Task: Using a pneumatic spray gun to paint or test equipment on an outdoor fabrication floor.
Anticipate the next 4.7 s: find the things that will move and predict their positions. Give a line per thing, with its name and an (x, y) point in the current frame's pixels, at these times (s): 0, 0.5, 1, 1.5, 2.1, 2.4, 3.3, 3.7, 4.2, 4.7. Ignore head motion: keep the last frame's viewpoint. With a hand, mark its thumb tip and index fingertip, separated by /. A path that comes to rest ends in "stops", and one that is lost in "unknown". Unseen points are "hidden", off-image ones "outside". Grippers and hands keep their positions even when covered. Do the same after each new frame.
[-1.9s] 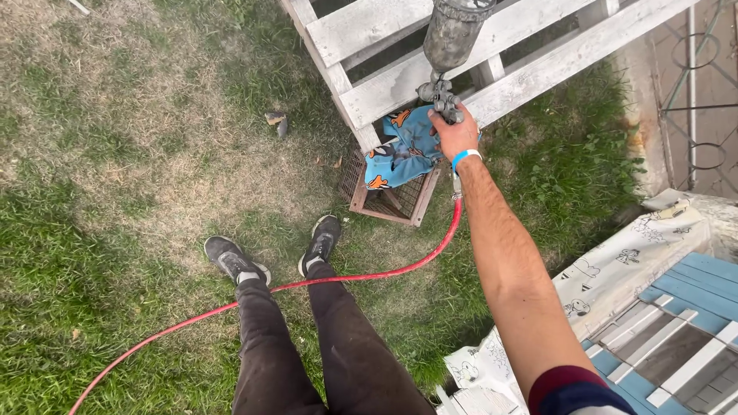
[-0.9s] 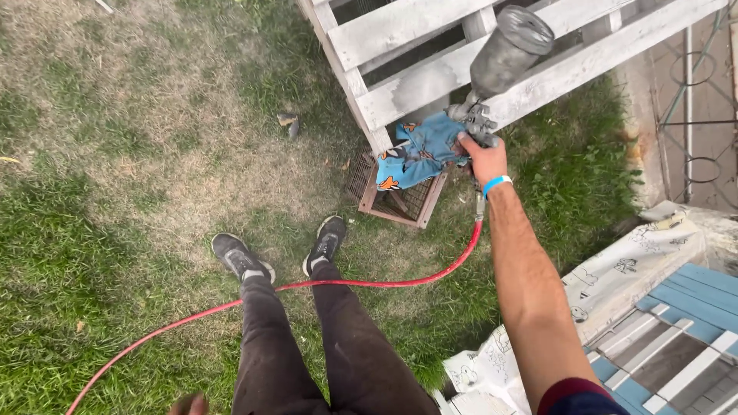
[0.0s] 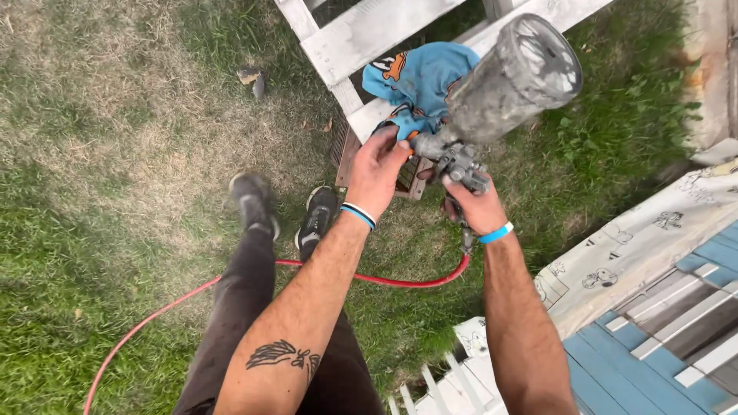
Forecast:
gray spray gun with paint cup: (484, 115) (441, 131) (420, 147) (395, 159) (547, 175) (659, 200) (594, 159) (574, 169) (552, 201) (563, 203)
blue cartoon-print cloth: (417, 88) (401, 81) (431, 79) (429, 86) (412, 94) (411, 91) (352, 96) (343, 79) (337, 73) (325, 97)
red air hose: (288, 264) (337, 259) (330, 252) (319, 244) (320, 238) (354, 227) (277, 203) (266, 208) (337, 240) (261, 209)
left hand: (404, 147)/(402, 133) (394, 150)/(390, 146) (378, 168)/(377, 157) (371, 181)/(376, 168) (362, 157)/(366, 148) (377, 165)/(383, 160) (435, 195)/(440, 171) (415, 166)/(414, 153) (373, 162)/(377, 147) (396, 182)/(404, 175)
right hand: (443, 180)/(442, 182) (420, 194)/(421, 196) (413, 204)/(413, 190) (402, 208)/(405, 196) (490, 237)/(457, 220) (534, 255)/(498, 228) (513, 243)/(462, 199) (481, 236)/(441, 205) (468, 263)/(428, 241) (472, 257)/(441, 223)

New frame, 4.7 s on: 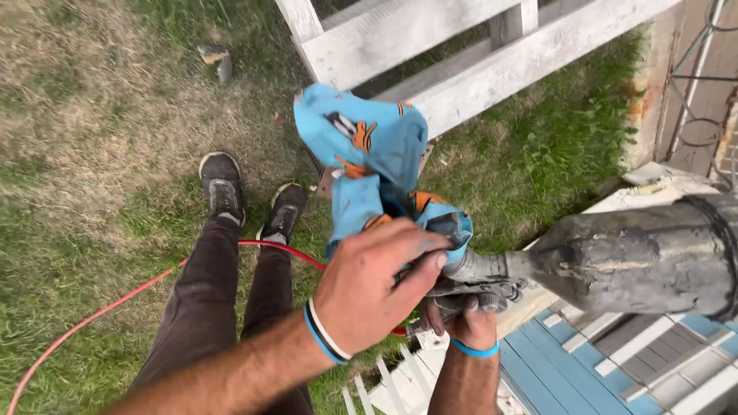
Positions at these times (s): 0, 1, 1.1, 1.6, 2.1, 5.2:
gray spray gun with paint cup: (571, 263) (562, 266) (555, 257) (598, 250) (586, 236) (439, 104)
blue cartoon-print cloth: (371, 167) (372, 166) (378, 171) (399, 199) (390, 191) (347, 29)
red air hose: (244, 242) (247, 241) (245, 238) (253, 233) (247, 236) (236, 337)
left hand: (435, 258)/(439, 246) (426, 262)/(431, 246) (429, 272)/(432, 257) (459, 313)/(466, 281) (446, 299)/(457, 279) outside
right hand: (477, 307)/(442, 263) (471, 312)/(437, 272) (471, 309)/(435, 273) (515, 316)/(467, 284) (515, 288)/(471, 256) (367, 177)/(380, 169)

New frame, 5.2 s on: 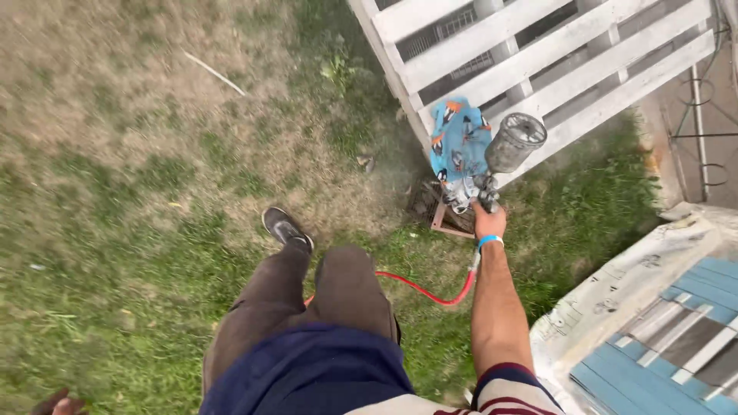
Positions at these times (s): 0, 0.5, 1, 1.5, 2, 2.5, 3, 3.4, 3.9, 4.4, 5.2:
gray spray gun with paint cup: (502, 164) (493, 149) (486, 148) (489, 143) (498, 161) (494, 157) (498, 158) (499, 141) (305, 55) (321, 82) (517, 167)
red air hose: (409, 284) (427, 289) (447, 292) (441, 275) (440, 283) (442, 279) (456, 304) (451, 290) (348, 268) (321, 299) (426, 297)
left hand: (101, 388)/(93, 372) (150, 334)/(143, 320) (191, 339)/(182, 330) (164, 306)/(151, 301) (194, 299)/(181, 294) (195, 290)/(180, 283) (205, 297)/(191, 290) (226, 266)/(216, 253) (150, 242)/(149, 211) outside (113, 220)/(114, 221)
right hand: (472, 197)/(476, 195) (467, 185)/(480, 185) (468, 181)/(475, 181) (470, 179)/(473, 180) (471, 190)/(476, 190) (473, 195)/(476, 198) (473, 191)/(474, 200) (472, 183)/(469, 190) (298, 148)/(310, 132) (296, 158)/(312, 169) (471, 197)/(470, 207)

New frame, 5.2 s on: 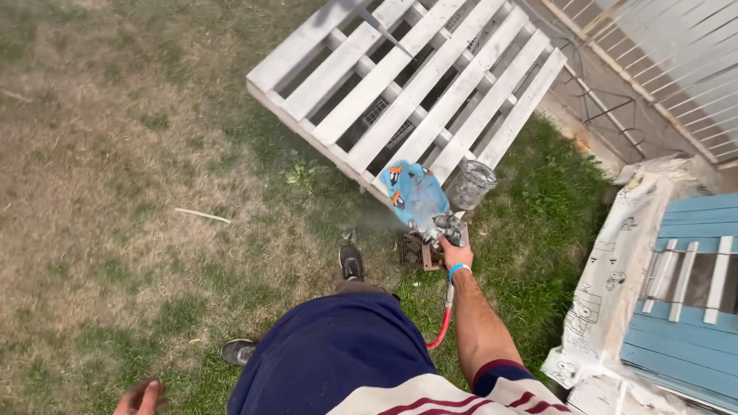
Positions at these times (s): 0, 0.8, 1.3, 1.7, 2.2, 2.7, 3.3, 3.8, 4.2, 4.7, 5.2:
gray spray gun with paint cup: (462, 198) (446, 194) (443, 188) (436, 189) (437, 191) (439, 193) (444, 194) (443, 191) (445, 205) (444, 209) (438, 237)
red air hose: (442, 333) (432, 317) (434, 308) (435, 306) (432, 304) (430, 313) (427, 320) (434, 311) (441, 320) (431, 301) (395, 298)
right hand: (440, 234)/(444, 242) (430, 223)/(438, 232) (429, 216)/(435, 224) (423, 219)/(430, 225) (423, 219)/(432, 222) (425, 221)/(435, 227) (425, 219)/(433, 226) (428, 220)/(426, 221) (433, 233)/(445, 234) (431, 237)/(437, 237) (420, 253)/(428, 254)

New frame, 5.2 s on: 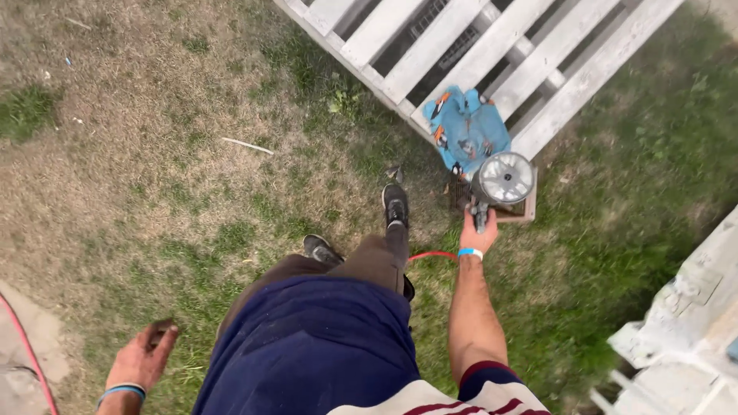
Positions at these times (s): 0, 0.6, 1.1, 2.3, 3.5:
gray spray gun with paint cup: (495, 189) (499, 229) (487, 231) (529, 361) outside
red air hose: (431, 255) (415, 281) (397, 304) (403, 386) outside
left hand: (175, 329)/(169, 322) (167, 306)/(168, 298) (288, 296)/(292, 272) outside/(424, 406) outside
right hand: (468, 207)/(479, 208) (452, 241)/(456, 248) (436, 249)/(441, 257) (474, 372)/(471, 374) outside

